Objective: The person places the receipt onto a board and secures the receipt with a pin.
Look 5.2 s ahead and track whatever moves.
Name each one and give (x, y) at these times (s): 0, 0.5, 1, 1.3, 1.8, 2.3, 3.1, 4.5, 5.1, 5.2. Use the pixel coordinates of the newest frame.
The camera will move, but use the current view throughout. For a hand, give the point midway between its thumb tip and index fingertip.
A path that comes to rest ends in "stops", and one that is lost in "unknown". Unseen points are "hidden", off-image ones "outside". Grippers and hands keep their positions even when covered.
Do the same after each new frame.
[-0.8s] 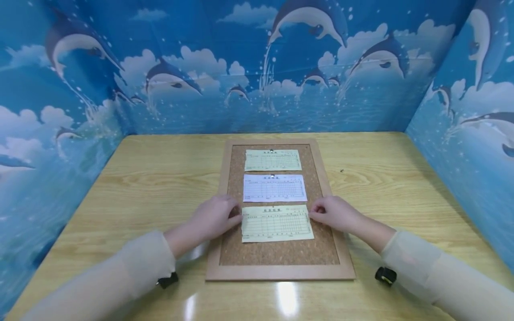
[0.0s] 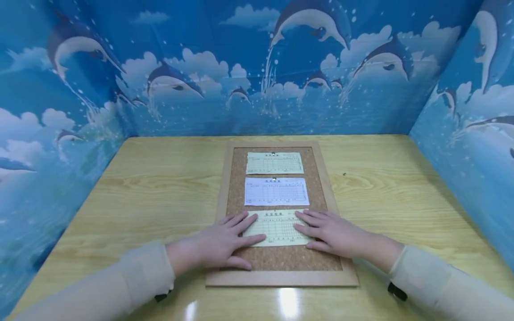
right hand: (299, 236) (304, 225) (330, 194) (341, 180) (347, 173) (347, 175) (346, 177) stops

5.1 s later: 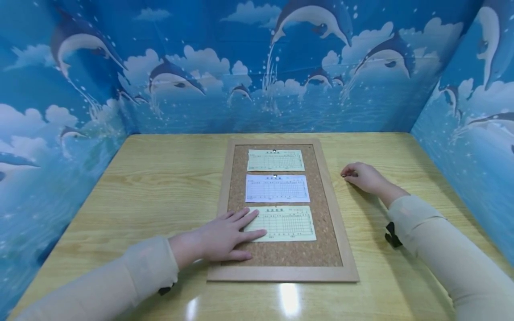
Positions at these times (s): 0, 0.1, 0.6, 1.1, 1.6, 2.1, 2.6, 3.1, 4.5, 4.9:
small metal thumbtack: (343, 177) (343, 177) (344, 176) (342, 177) (342, 178) (338, 179) (332, 178) (327, 182) (305, 194) (298, 197)
right hand: (343, 176) (344, 176) (343, 175) (342, 177) (343, 178) (340, 178) (332, 178) (327, 181) (305, 193) (299, 197)

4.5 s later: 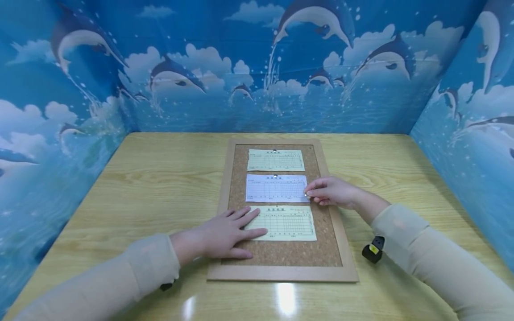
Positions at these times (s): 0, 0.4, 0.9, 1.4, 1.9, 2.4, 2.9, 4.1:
small metal thumbtack: (306, 194) (299, 197) (288, 199) (284, 200) (278, 205) stops
right hand: (306, 194) (299, 197) (288, 199) (284, 199) (278, 204) stops

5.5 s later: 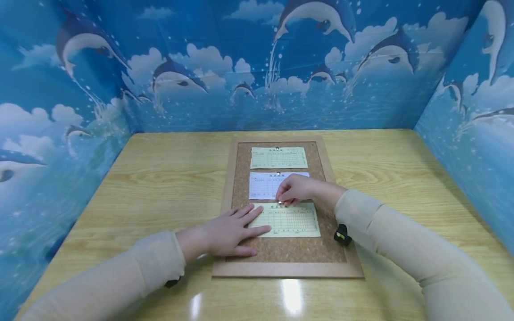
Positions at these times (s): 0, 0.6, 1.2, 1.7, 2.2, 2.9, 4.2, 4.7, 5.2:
right hand: (278, 201) (279, 203) (279, 202) (279, 203) (278, 200) (278, 206) (279, 213) (280, 221) (282, 224)

